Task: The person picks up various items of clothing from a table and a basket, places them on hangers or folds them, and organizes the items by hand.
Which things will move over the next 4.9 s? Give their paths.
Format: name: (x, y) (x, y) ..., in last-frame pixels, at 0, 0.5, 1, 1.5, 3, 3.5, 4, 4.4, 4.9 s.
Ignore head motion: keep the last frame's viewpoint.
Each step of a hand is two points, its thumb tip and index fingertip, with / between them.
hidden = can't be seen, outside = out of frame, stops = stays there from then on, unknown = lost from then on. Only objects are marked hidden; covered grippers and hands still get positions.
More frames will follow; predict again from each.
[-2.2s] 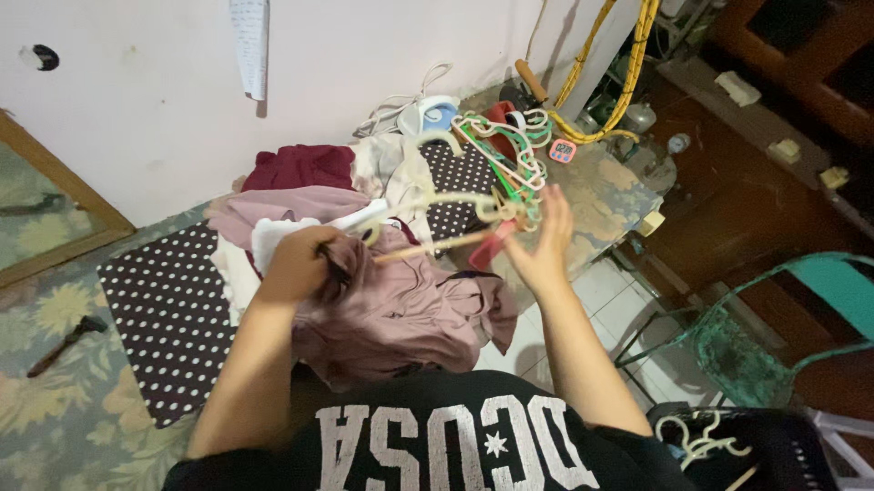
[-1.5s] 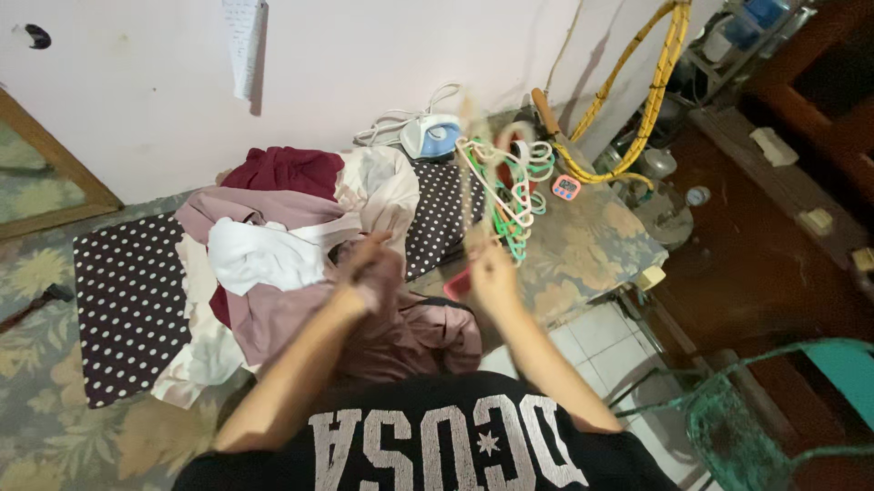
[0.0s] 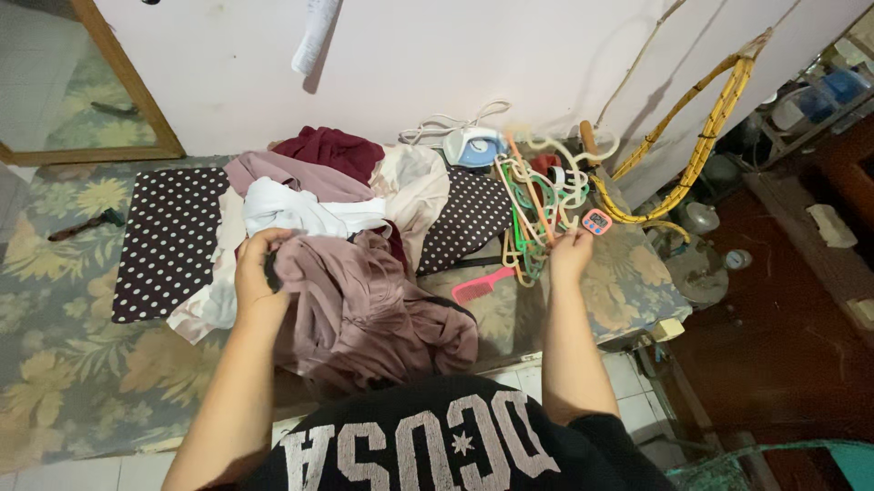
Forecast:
dusty pink zip-up top: (369, 314) (339, 306) (294, 311) (360, 301) outside outside outside outside outside
cream and orange hanger: (553, 184) (529, 191) (510, 202) stops
left hand: (293, 273)/(287, 236) (224, 249)/(254, 230) (238, 267)/(265, 218) (290, 215)/(315, 202) outside outside/(594, 486) outside (516, 401)/(537, 405) (565, 442)/(580, 435)
right hand: (571, 226)/(569, 231) (538, 219)/(555, 210) (326, 288)/(312, 268) (487, 266)/(474, 256) outside/(523, 488) (597, 439)/(584, 411) (572, 457)/(564, 431) outside outside

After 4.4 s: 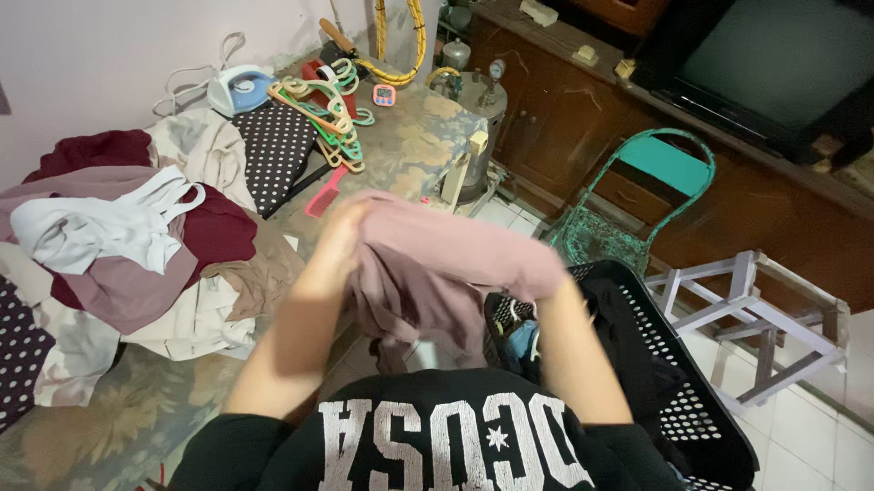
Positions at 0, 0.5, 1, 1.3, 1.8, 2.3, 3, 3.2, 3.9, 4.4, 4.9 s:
dusty pink zip-up top: (444, 266) (438, 255) (448, 278) (462, 242) (485, 244) (463, 248) (503, 258) (500, 270) (494, 285) (478, 263) (515, 303)
left hand: (373, 204)/(389, 198) (411, 198)/(421, 191) (436, 269)/(421, 228) (376, 242)/(365, 228) (334, 199)/(357, 195) (455, 157)/(481, 158) (449, 267)/(451, 261) (434, 224)/(450, 230) (545, 324)/(549, 330) (509, 270)/(511, 254) (548, 360)/(559, 364)
right hand: (508, 227)/(497, 220) (566, 244)/(589, 221) (496, 214)/(485, 207) (552, 150)/(532, 144) (642, 155)/(619, 152) (464, 256)/(468, 231) (567, 174)/(554, 177) (596, 204)/(591, 188) (469, 234)/(458, 232) (463, 216)/(450, 214) (476, 245)/(465, 241)

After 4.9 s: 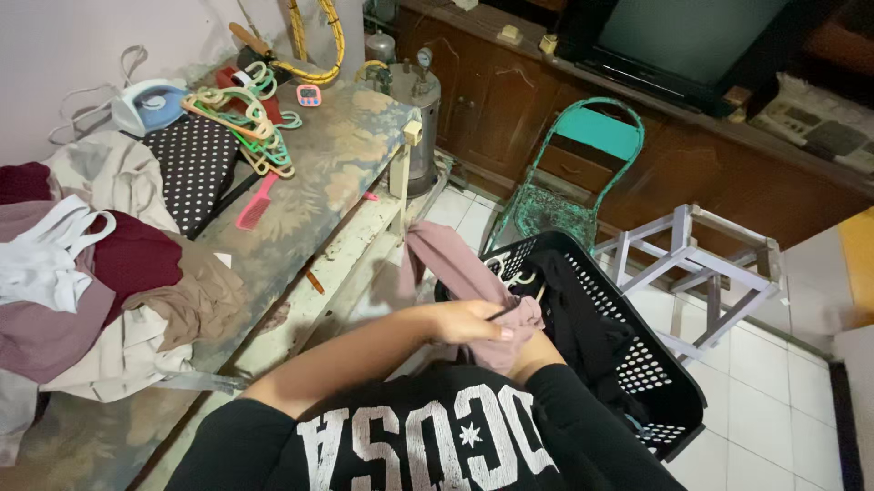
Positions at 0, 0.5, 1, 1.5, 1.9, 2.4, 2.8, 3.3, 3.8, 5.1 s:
dusty pink zip-up top: (471, 286) (431, 271) (405, 262) (440, 291) (475, 284) (479, 269) (365, 256) (182, 200) (113, 203) (159, 245)
left hand: (508, 336)/(520, 339) (380, 198)/(396, 198) (304, 156)/(316, 146) (434, 220)/(440, 195) (460, 295)/(464, 268) (365, 244)/(374, 240) (231, 195)/(262, 181) outside outside (154, 360)/(142, 364)
right hand: (426, 235)/(415, 232) (450, 237)/(438, 233) (660, 255)/(659, 261) (442, 231)/(440, 212) (488, 214)/(471, 197) (567, 180)/(573, 182) (465, 202)/(462, 184) (395, 171)/(398, 165) (312, 186)/(321, 195) (289, 133)/(274, 117)

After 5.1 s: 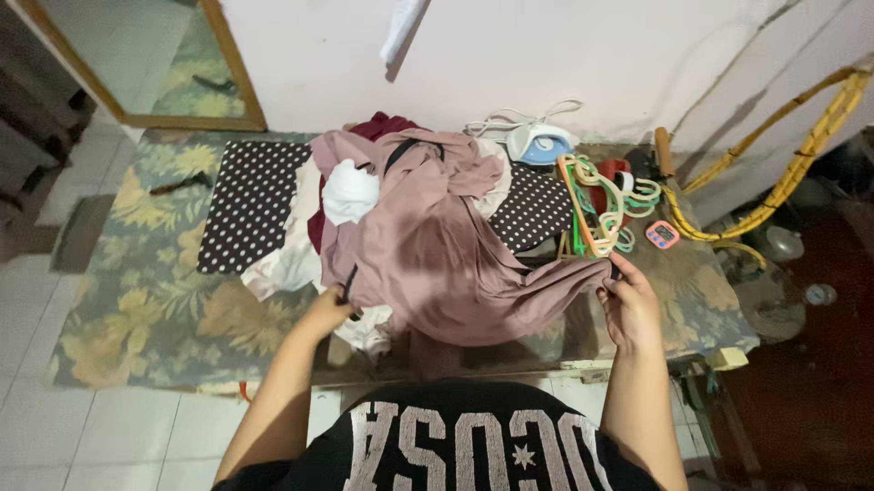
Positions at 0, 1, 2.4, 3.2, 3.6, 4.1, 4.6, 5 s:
dusty pink zip-up top: (437, 252) (458, 230) (445, 242) (453, 255) (459, 258) (467, 257) (465, 257) (454, 235)
left hand: (355, 305)/(348, 297) (517, 284)/(516, 266) (470, 271)/(465, 260) (462, 279)/(460, 252) (495, 298)/(495, 270) (509, 296)/(498, 281) (498, 296)/(485, 300) (442, 273)/(443, 285)
right hand: (609, 280)/(612, 255) (529, 296)/(526, 264) (494, 271)/(484, 261) (509, 269)/(508, 262) (520, 283)/(521, 277) (523, 298)/(525, 294) (509, 282)/(510, 280) (455, 276)/(461, 279)

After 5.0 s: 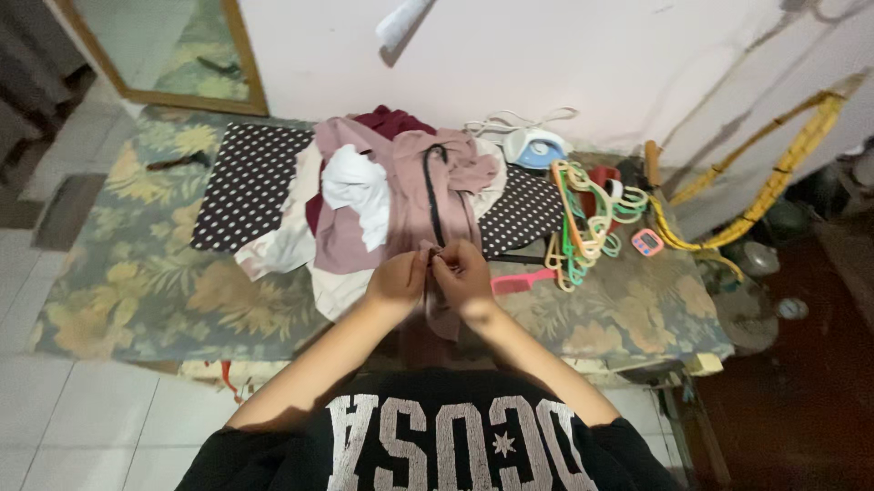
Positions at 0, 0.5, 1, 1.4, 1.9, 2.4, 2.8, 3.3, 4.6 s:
dusty pink zip-up top: (437, 218) (426, 228) (400, 219) (371, 220) (312, 214) (366, 203) (393, 210) (402, 172) outside
left hand: (424, 254)/(424, 267) (357, 262)/(355, 286) (297, 247)/(316, 241) (220, 245)/(251, 225) (43, 219)/(81, 200) (382, 241)/(353, 177) (399, 154)/(399, 145) (466, 213)/(461, 172) (499, 406)/(505, 409)
right hand: (436, 259)/(442, 262) (453, 218)/(456, 223) (399, 235)/(401, 235) (445, 187)/(449, 187) (486, 165)/(489, 168) (470, 236)/(479, 219) (549, 315)/(549, 311) (591, 414)/(589, 406) outside

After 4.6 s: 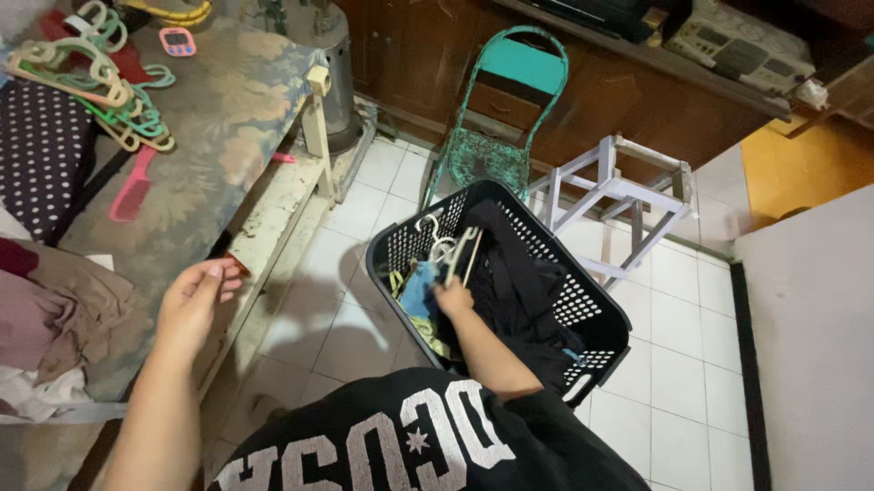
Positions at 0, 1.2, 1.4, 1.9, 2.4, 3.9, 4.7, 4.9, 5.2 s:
black garment: (516, 293) (608, 218) (592, 232) (292, 196) outside outside outside outside outside
cream and orange hanger: (457, 256) outside outside (492, 114) (99, 112) (32, 16) (98, 41) (105, 59) (98, 63)
left hand: (217, 267)/(233, 263) (504, 285)/(513, 240) (483, 273)/(491, 252) (134, 171)/(132, 137) outside outside outside outside outside
right hand: (435, 283)/(448, 277) (873, 198)/(861, 172) (837, 190)/(825, 170) (480, 126)/(484, 131) (135, 127)/(128, 132) (92, 47)/(80, 80) (105, 11)/(110, 21) (109, 28)/(116, 34) (109, 45)/(121, 34)

